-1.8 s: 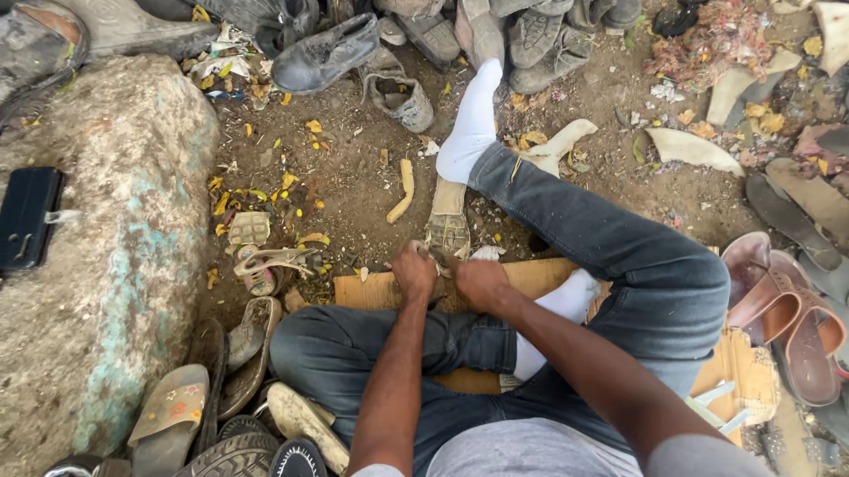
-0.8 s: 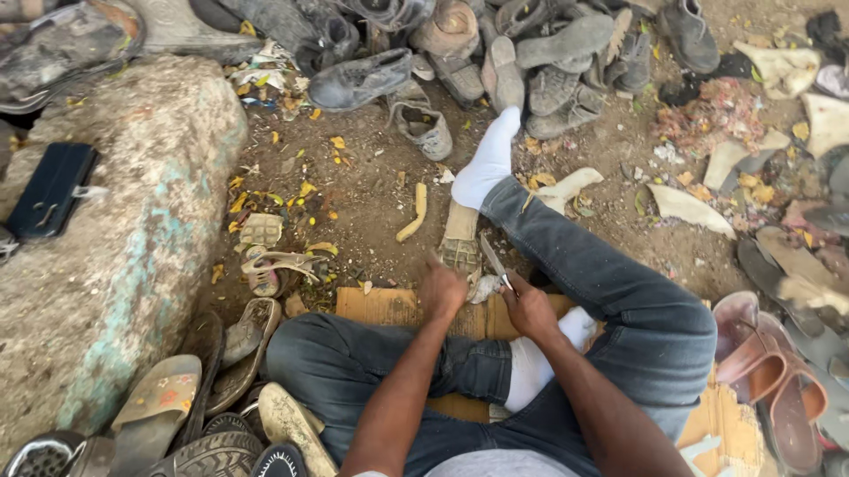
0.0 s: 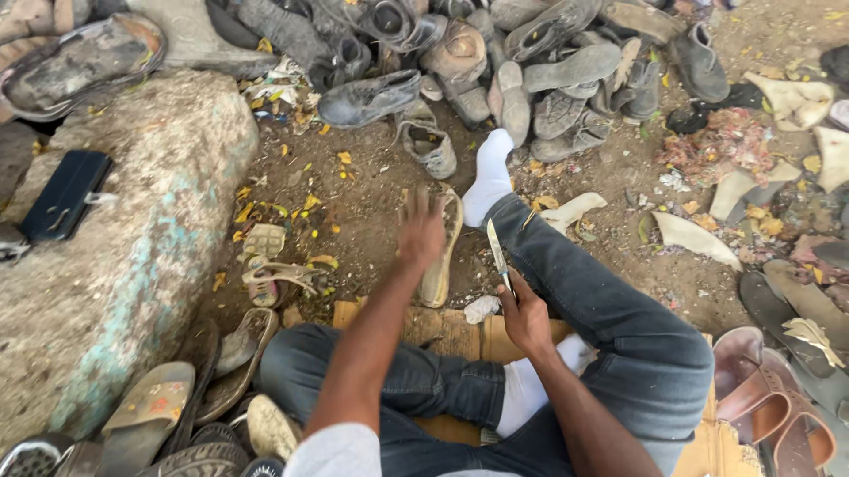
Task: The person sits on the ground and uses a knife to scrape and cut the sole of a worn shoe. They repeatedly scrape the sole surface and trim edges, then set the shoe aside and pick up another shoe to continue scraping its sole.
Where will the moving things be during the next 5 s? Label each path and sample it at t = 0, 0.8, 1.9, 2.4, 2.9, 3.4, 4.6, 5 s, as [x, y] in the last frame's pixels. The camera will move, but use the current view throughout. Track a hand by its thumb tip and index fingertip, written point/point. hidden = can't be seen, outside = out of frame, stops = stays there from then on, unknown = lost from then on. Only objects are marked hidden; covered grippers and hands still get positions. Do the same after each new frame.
knife with steel blade: [499, 257] [493, 265] [490, 268] [483, 277] [475, 306] [496, 275] [479, 287] [480, 286]
worn tan treaded shoe sole: [439, 248] [463, 251] [458, 258] [459, 254] [457, 254] [462, 250] [470, 254] [471, 251]
left hand: [434, 223]/[435, 197] [474, 271]/[468, 254] [464, 264]/[465, 251] [460, 261]/[461, 254] [455, 259]/[457, 254] [462, 258]/[455, 275] [464, 256]/[458, 267] [461, 255]/[459, 266]
right hand: [503, 287]/[509, 267] [498, 298]/[510, 276] [497, 291]/[501, 274] [490, 298]/[493, 277] [490, 339]/[492, 320] [501, 296]/[504, 279] [478, 306]/[483, 290] [479, 324]/[489, 295]

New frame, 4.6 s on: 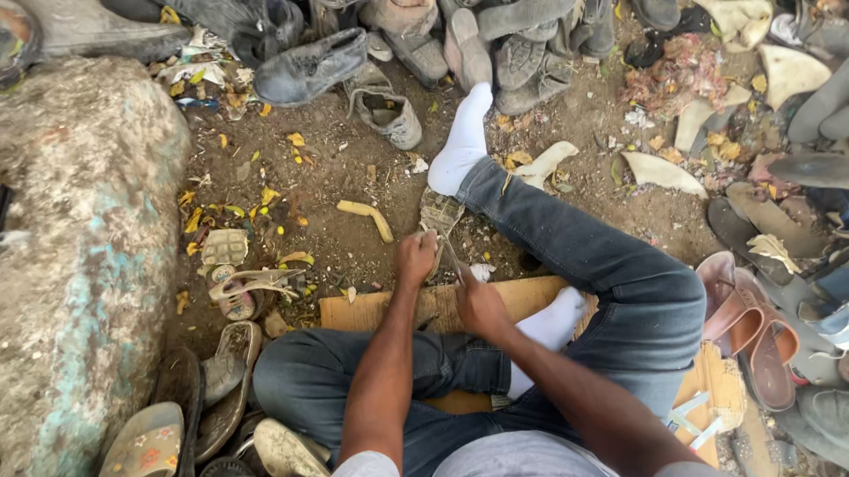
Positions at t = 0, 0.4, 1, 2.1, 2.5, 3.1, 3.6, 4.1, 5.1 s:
knife with steel blade: [455, 262] [455, 261] [453, 270] [470, 266] [470, 254] [475, 264] [476, 285] stops
worn tan treaded shoe sole: [436, 228] [438, 225] [436, 228] [445, 228] [458, 233] stops
left hand: [432, 231]/[427, 244] [429, 231]/[427, 242] [428, 239]/[433, 250] [442, 236]/[431, 259] [460, 237]/[451, 255] [459, 237]/[451, 260] [457, 239]/[449, 258] [455, 239]/[437, 241] [449, 238]/[442, 252]
right hand: [457, 282]/[459, 265] [461, 300]/[466, 269] [464, 298]/[469, 278] [481, 295]/[484, 270] [483, 291]/[485, 260] [483, 308]/[492, 274] [488, 328]/[495, 296] [496, 332]/[502, 299] [488, 336]/[492, 308]

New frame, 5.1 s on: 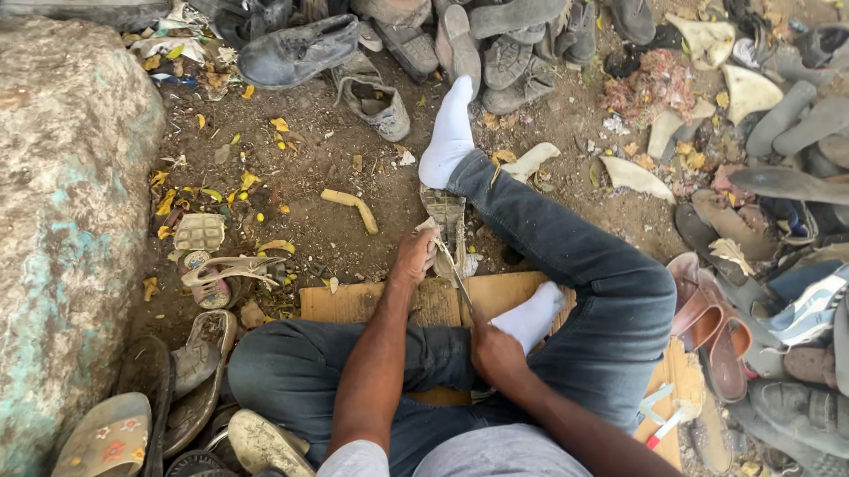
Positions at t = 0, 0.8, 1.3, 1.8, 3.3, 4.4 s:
knife with steel blade: [459, 280] [460, 301] [461, 266] [434, 233] [438, 260] [446, 219]
worn tan treaded shoe sole: [444, 231] [439, 227] [430, 218] [425, 213] [414, 221] [421, 222]
peeled beige patch of sole: [427, 232] [432, 235] [403, 221] [397, 221] [375, 233] hidden
left hand: [435, 228]/[428, 242] [450, 251]/[424, 258] [417, 234]/[396, 236] [406, 216]/[388, 231] [374, 228]/[369, 240] [418, 221]/[396, 224]
right hand: [473, 327]/[477, 299] [471, 333]/[472, 305] [469, 296]/[470, 268] [443, 259]/[445, 239] [443, 279]/[445, 254] [455, 247]/[457, 225]

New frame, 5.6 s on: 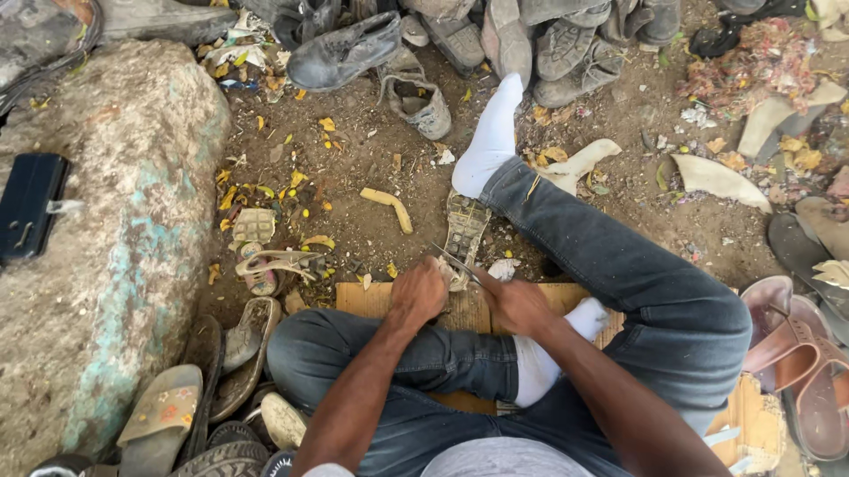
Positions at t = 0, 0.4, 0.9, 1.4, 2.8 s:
knife with steel blade: [460, 265] [435, 255] [445, 268] [460, 272] [470, 281]
peeled beige patch of sole: [440, 269] [436, 272] [438, 282] [435, 293] [368, 278]
left hand: [445, 273]/[430, 270] [441, 278]/[426, 276] [435, 291]/[421, 291] [429, 319]/[414, 315] [379, 296]/[363, 292]
right hand: [484, 298]/[477, 267] [463, 281]/[454, 256] [472, 290]/[464, 263] [490, 306]/[480, 275] [482, 309]/[483, 284]

